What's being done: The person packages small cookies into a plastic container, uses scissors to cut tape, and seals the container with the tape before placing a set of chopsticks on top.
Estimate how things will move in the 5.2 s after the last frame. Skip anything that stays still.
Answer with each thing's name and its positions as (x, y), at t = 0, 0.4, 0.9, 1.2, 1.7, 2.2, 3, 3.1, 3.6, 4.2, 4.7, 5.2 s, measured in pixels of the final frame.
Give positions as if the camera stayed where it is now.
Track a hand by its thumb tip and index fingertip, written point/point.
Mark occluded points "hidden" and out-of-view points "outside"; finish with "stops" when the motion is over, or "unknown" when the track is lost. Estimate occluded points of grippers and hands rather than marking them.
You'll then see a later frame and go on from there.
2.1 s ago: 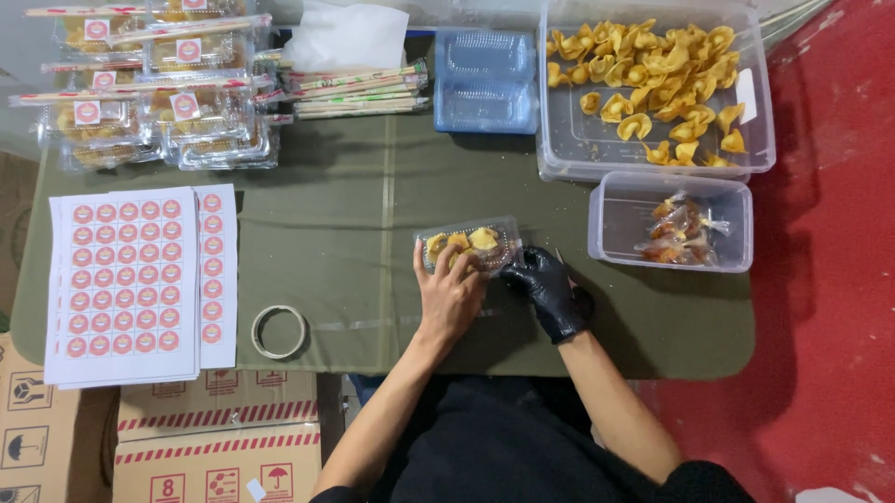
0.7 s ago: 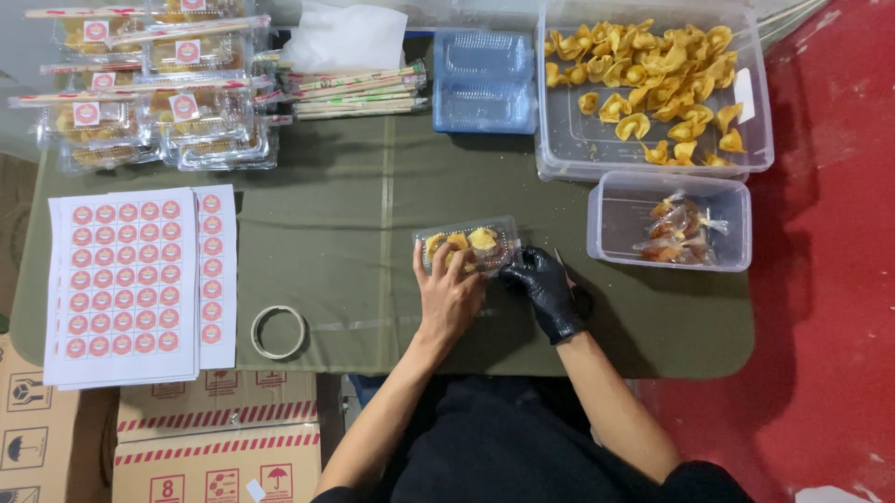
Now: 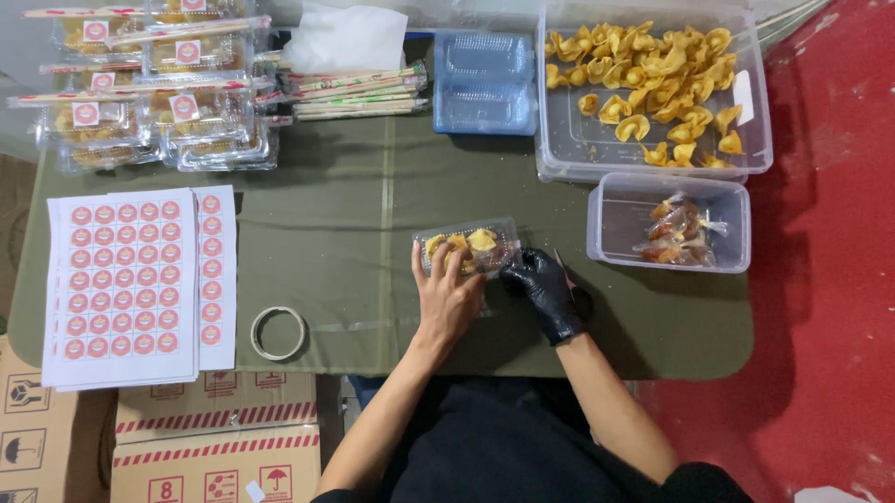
black-handled scissors: (573, 288) (573, 288) (573, 288) (573, 288) (569, 287) (571, 286) (559, 285) (547, 291) (520, 305) (509, 330) stops
left hand: (482, 276)/(479, 281) (482, 280)/(482, 283) (475, 278)/(472, 278) (459, 290)/(461, 270) (495, 331)/(494, 318) (495, 331)/(493, 315) (486, 314)/(491, 309) (486, 308)/(491, 301) (479, 309)/(466, 286) (474, 313)/(465, 290) (475, 316)/(474, 292) (475, 322)/(475, 294)
right hand: (497, 271)/(509, 253) (498, 266)/(512, 248) (512, 262)/(524, 249) (558, 284)/(571, 263) (559, 303)/(574, 298) (558, 308)/(573, 296) (554, 305)/(569, 280) (542, 313)/(552, 287) (525, 332)/(529, 300) (513, 351)/(508, 316) stops

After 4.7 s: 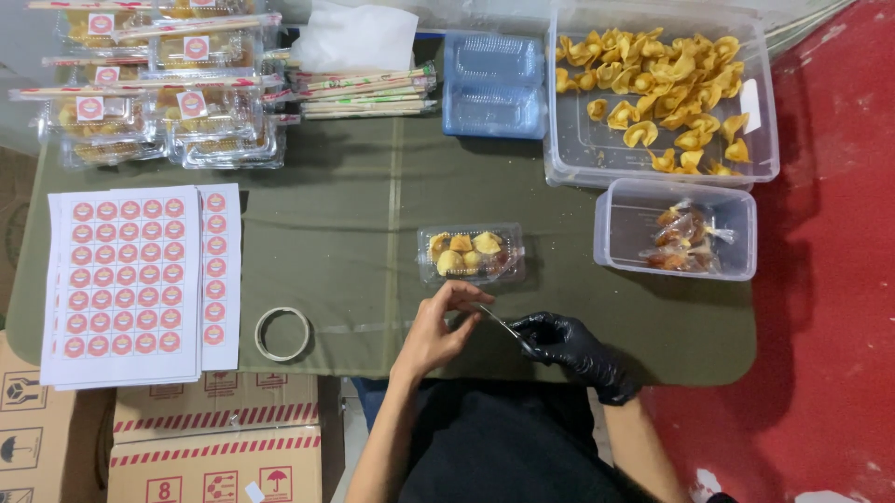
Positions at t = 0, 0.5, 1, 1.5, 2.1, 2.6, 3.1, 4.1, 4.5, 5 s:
black-handled scissors: (513, 333) (511, 332) (510, 332) (510, 331) (514, 330) (518, 329) (517, 335) (575, 287) stops
left hand: (483, 319)/(482, 295) (482, 325)/(484, 297) (483, 326)/(483, 296) (480, 327)/(484, 299) (480, 321)/(479, 294) (491, 314)/(488, 302) (492, 317)/(488, 318) (465, 303)/(483, 302) (470, 310)/(490, 307) (473, 310)/(492, 304)
right hand: (518, 350)/(512, 322) (514, 350)/(510, 323) (516, 350)/(511, 325) (519, 350)/(513, 323) (520, 350)/(515, 321) (524, 352)/(526, 332) (524, 357)/(524, 335) (565, 296)/(576, 292) (496, 314)/(508, 292) (485, 332)/(496, 298)

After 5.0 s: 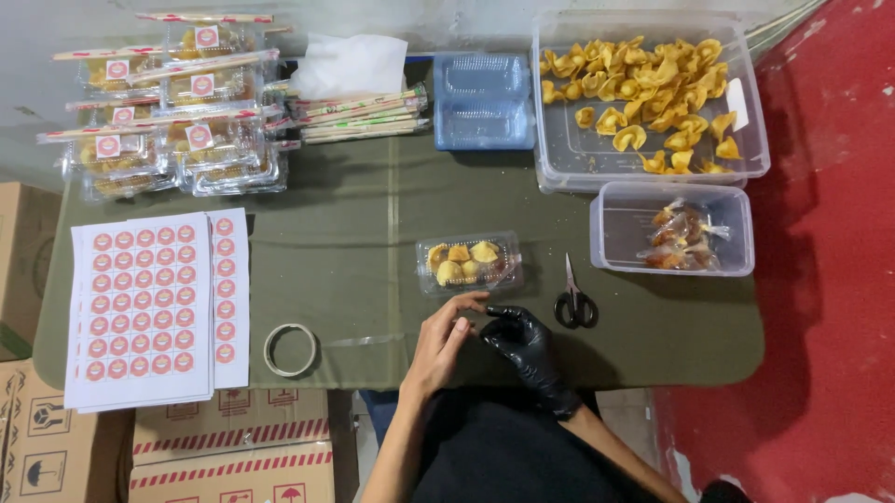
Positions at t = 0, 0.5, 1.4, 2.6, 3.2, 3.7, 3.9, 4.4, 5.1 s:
piece of clear tape: (484, 320) (502, 324) (526, 330) hidden hidden hidden hidden hidden hidden
left hand: (464, 316)/(485, 311) (454, 316)/(487, 312) (532, 339)/(526, 339) (508, 267)/(518, 254) stops
right hand: (483, 339)/(492, 306) (507, 330)/(517, 303) (528, 338)/(532, 328) (527, 273)/(530, 274) (527, 272)/(537, 268) (521, 260)/(525, 265) (526, 254)/(528, 262) (523, 258)/(524, 260) (523, 269)/(523, 270)

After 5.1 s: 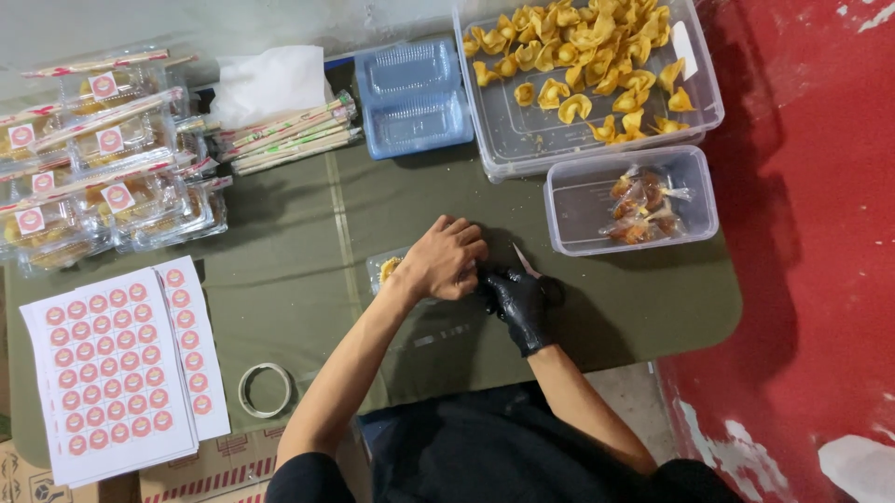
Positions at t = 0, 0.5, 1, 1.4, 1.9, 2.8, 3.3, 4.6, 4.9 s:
left hand: (472, 280)/(476, 261) (475, 283)/(472, 264) (475, 283)/(472, 264) (476, 282)/(473, 263) (475, 282)/(473, 264) (473, 281)/(471, 266) (474, 279)/(469, 264) (455, 345)/(458, 334) (453, 345)/(457, 338)
right hand: (490, 269)/(491, 269) (489, 265)/(493, 266) (489, 281)/(496, 260) (478, 281)/(485, 255) (478, 274)/(490, 249) (478, 270)/(489, 263) (481, 276)/(488, 271) (526, 314)/(543, 299) (530, 308)/(542, 295)

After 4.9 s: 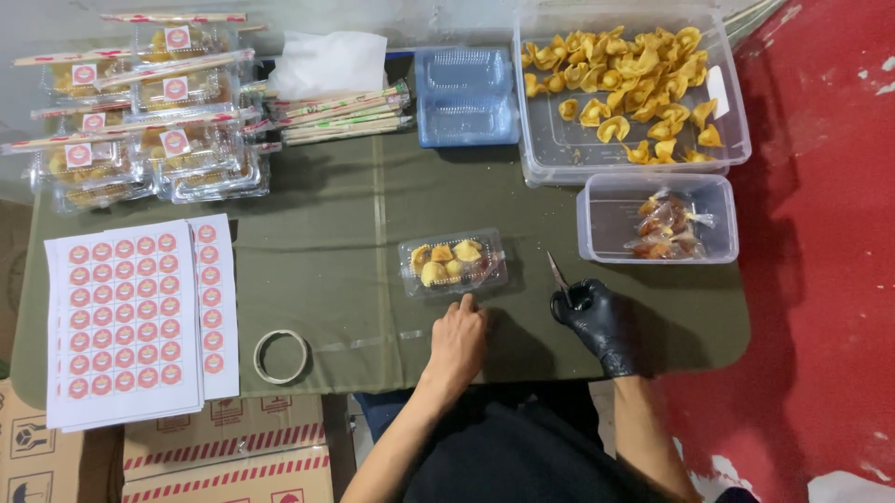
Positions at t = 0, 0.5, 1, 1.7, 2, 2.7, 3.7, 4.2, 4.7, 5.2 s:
black-handled scissors: (564, 286) (559, 293) (505, 338) (491, 338) (485, 336) (489, 338) (499, 336) (522, 316) (555, 269) (555, 272)
left hand: (475, 333)/(479, 327) (466, 324)/(473, 316) (456, 327)/(451, 294) (459, 334)/(456, 302) (458, 336)/(458, 305) (455, 340)/(454, 305) (469, 330)/(466, 321) (451, 310)/(455, 311) (441, 310)/(457, 315) (449, 316)/(464, 320)
right hand: (555, 306)/(568, 295) (563, 322)/(569, 291) (511, 360)/(502, 327) (496, 355)/(487, 328) (490, 353)/(483, 330) (492, 355)/(486, 330) (499, 356)/(503, 337) (512, 333)/(512, 308) (548, 278)/(559, 276) (467, 321)/(472, 288)

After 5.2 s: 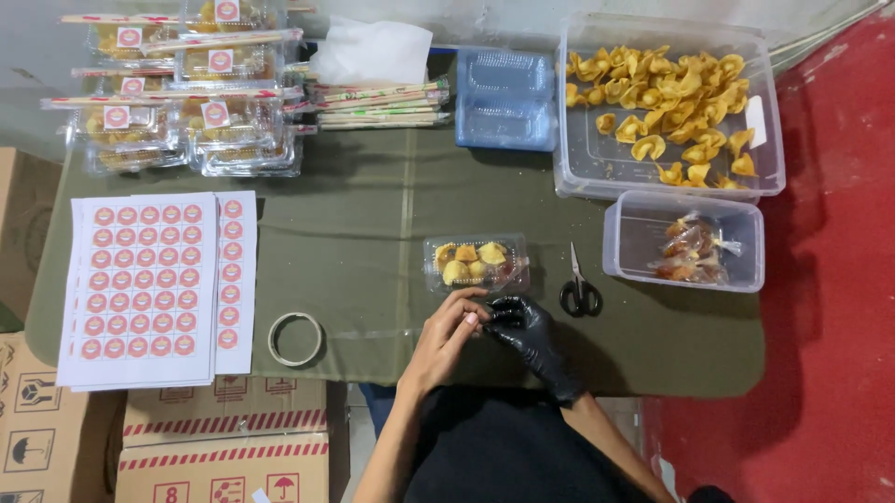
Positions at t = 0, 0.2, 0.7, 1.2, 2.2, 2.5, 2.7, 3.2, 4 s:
piece of clear tape: (484, 313) (484, 310) (506, 312) (463, 304) (445, 297) (428, 286) (423, 289) (419, 289) hidden
left hand: (476, 315)/(489, 321) (472, 316)/(484, 318) (416, 310)/(442, 288) (409, 333)/(444, 288) (441, 329)/(432, 293) (423, 291)/(408, 280) (427, 290)/(413, 277) (425, 291)/(415, 279) (426, 285)/(422, 278)
right hand: (486, 322)/(493, 290) (489, 324)/(499, 293) (503, 323)/(514, 309) (468, 311)/(471, 293) (447, 300)/(446, 297) (441, 273)/(442, 274) (427, 274)/(429, 276) (417, 273)/(426, 268) (412, 269)/(422, 262)

